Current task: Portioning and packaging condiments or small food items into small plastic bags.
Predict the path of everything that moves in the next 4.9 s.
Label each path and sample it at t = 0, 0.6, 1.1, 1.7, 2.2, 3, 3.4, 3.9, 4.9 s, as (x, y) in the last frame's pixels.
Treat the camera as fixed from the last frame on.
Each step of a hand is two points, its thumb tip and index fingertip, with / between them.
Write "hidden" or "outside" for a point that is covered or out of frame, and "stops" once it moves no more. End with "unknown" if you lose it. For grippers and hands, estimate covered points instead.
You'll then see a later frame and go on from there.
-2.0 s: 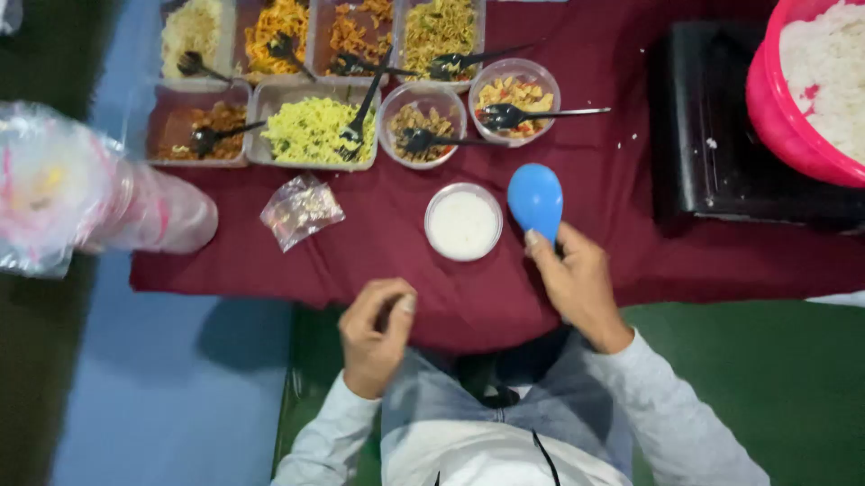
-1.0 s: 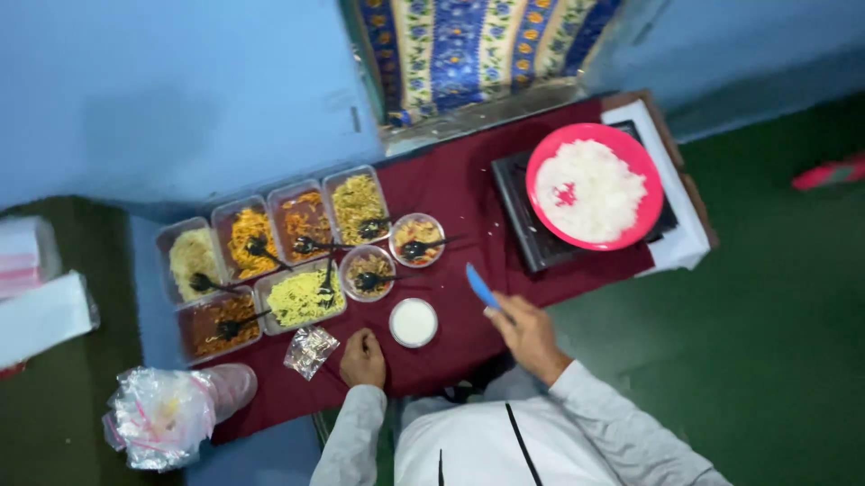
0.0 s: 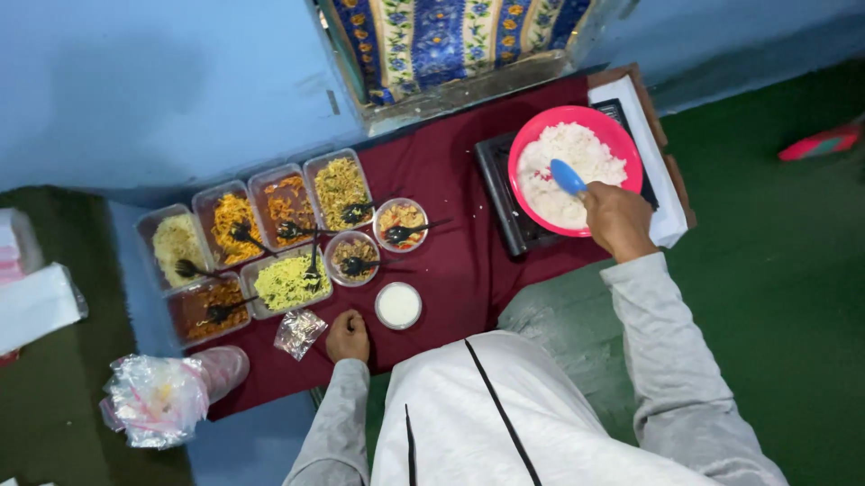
blue rice paddle: (576, 186) (575, 192) (565, 212) stops
crinkled clear plastic bag: (300, 333) (300, 333) (300, 333) (300, 333) (288, 344) (285, 361) (279, 368) (263, 368) (168, 396)
left hand: (356, 317)/(357, 313) (364, 320)/(362, 317) (368, 330)/(367, 325) (281, 362)/(282, 355) (279, 356)/(261, 341) (289, 368)/(282, 358) (298, 368)/(289, 357) (300, 368)/(297, 358) (297, 378)/(291, 359)
right hand: (585, 199)/(585, 198) (591, 203)/(587, 194) (487, 305)/(486, 297) (402, 357)/(403, 347) (364, 376)/(372, 367) (351, 374)/(361, 369) (325, 375)/(342, 380) (310, 361)/(316, 363) (292, 370)/(284, 355)

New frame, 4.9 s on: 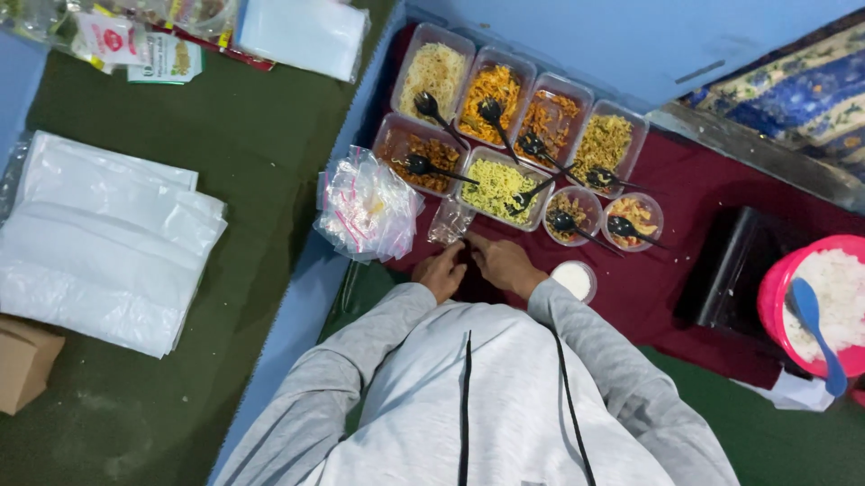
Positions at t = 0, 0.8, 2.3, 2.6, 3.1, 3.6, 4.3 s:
small zip bag with pink seal: hidden hidden hidden hidden (364, 222) (385, 221) (389, 216)
left hand: (463, 265)/(462, 244) (458, 254)/(450, 239) (346, 217)/(343, 206) (334, 216)/(334, 207) (351, 216)/(343, 204) (375, 206)/(375, 203) (368, 207)/(365, 197)
right hand: (478, 259)/(470, 238) (424, 205)/(418, 188) (380, 235)/(364, 214) (372, 230)/(365, 221) (382, 216)/(373, 206) (393, 206)/(382, 205) (401, 203)/(392, 204)

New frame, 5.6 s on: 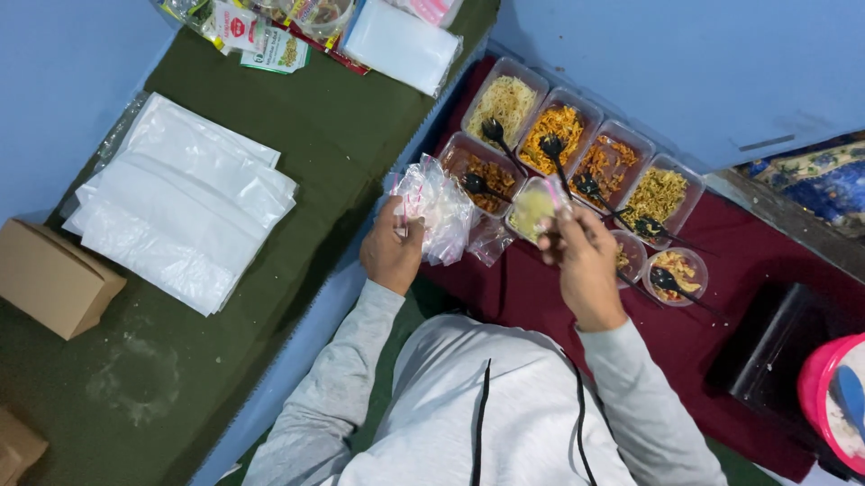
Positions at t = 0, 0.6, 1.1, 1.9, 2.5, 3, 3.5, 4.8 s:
small zip bag with pink seal: (537, 211) (589, 276) (610, 315) (669, 357) (682, 369) (688, 373) (684, 369) (674, 347)
left hand: (422, 223)/(400, 202) (432, 199)/(411, 176) (611, 308)/(611, 277) (671, 361)/(674, 359) (663, 360)/(668, 352) (660, 362)/(665, 354) (661, 356)/(653, 352) (640, 353)/(646, 345)
right hand: (565, 213)/(555, 211) (613, 282)/(608, 284) (634, 320)/(625, 319) (677, 361)/(675, 354) (694, 367)/(690, 363) (693, 371)/(693, 365) (695, 375)/(705, 376) (678, 370)/(686, 357)

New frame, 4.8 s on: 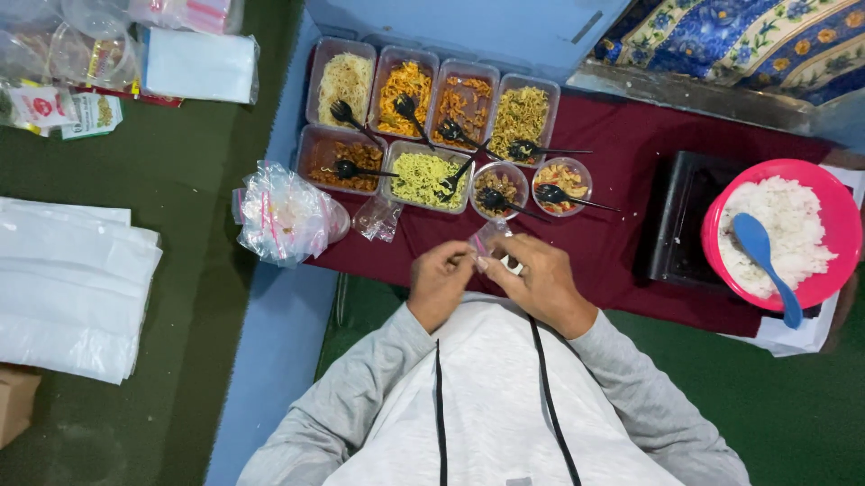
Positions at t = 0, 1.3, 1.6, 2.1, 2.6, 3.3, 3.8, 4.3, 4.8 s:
small zip bag with pink seal: (489, 242) (487, 257) (481, 246) (471, 248) (469, 249) (473, 260) (452, 261) (438, 256) (420, 259)
left hand: (473, 260)/(478, 250) (482, 263)/(483, 264) (462, 246)/(462, 231) (456, 249)/(462, 251) (490, 278)/(452, 216) (477, 272)/(482, 228) (471, 272)/(463, 253) (460, 270)/(445, 254) (445, 262)/(433, 256)
right hand: (483, 262)/(489, 247) (503, 256)/(500, 246) (499, 243)/(494, 233) (495, 247)/(492, 237) (495, 249)/(491, 238) (481, 257)/(477, 253) (472, 253)/(466, 245) (441, 262)/(428, 259) (449, 216)/(444, 206)

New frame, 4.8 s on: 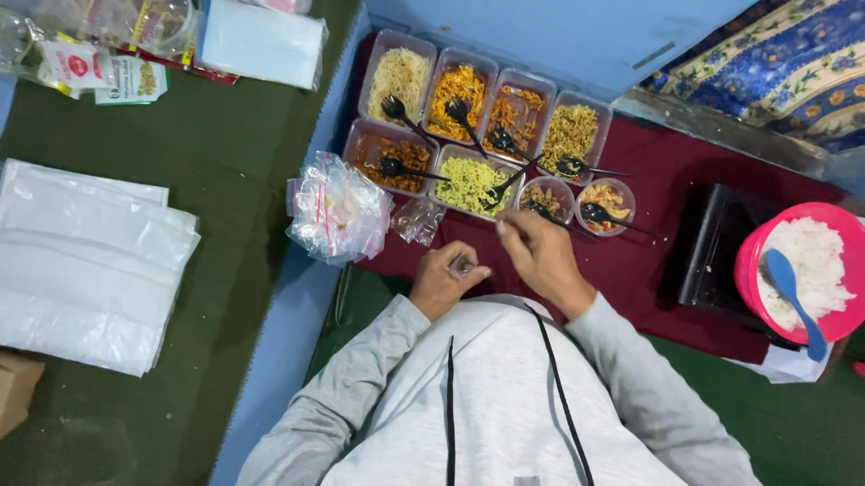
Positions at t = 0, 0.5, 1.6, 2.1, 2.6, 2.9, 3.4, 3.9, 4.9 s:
small zip bag with pink seal: (461, 267) (434, 265) (426, 257) (418, 258) (418, 259) (414, 259) (411, 262) (412, 264) (444, 240)
black plastic spork: (404, 170) (400, 168) (419, 156) (422, 162) (413, 169) (409, 167) (412, 161) (419, 166) (503, 199)
left hand: (486, 272)/(474, 265) (463, 270)/(449, 269) (454, 260)/(441, 259) (447, 260)/(433, 259) (445, 262)/(430, 261) (441, 260)/(427, 260) (438, 262)/(425, 262) (437, 264)/(425, 264) (465, 243)/(453, 238)
right hand: (504, 229)/(497, 218) (438, 184)/(447, 172) (443, 178)/(449, 181) (442, 185)/(452, 183) (436, 183)/(443, 180) (426, 178)/(425, 168) (430, 158)/(432, 156) (449, 158)/(446, 169) (548, 197)/(547, 204)

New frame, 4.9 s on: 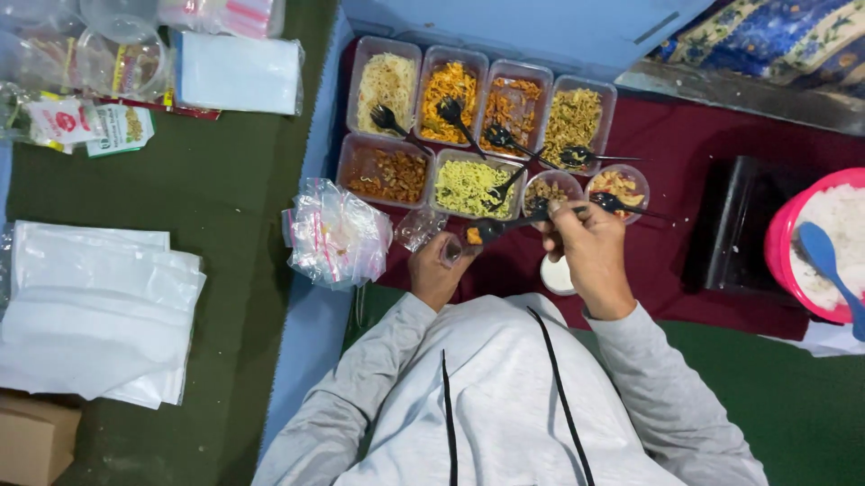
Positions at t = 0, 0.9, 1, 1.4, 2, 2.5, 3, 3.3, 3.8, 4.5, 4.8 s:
small zip bag with pink seal: (451, 252) (469, 261) (469, 260) (469, 260) (451, 277) (438, 287) (433, 285) (431, 285) (431, 282) stops
black plastic spork: (506, 224) (497, 253) (494, 257) (490, 261) (465, 194) (413, 190) stops
left hand: (473, 253)/(460, 250) (475, 259)/(468, 249) (484, 264)/(469, 248) (484, 253)/(478, 248) (478, 272)/(461, 272) (464, 283)/(449, 284) (458, 280)/(443, 281) (457, 280)/(444, 281) (457, 277)/(443, 277) stops
right hand: (554, 206)/(554, 212) (524, 243)/(526, 245) (515, 253)/(516, 253) (518, 261)/(519, 262) (511, 190)/(505, 186) (434, 187)/(434, 181) (429, 191)/(426, 184) (429, 187)/(427, 182) (429, 189)/(429, 185) (428, 188)/(428, 185) (435, 182)/(436, 185)

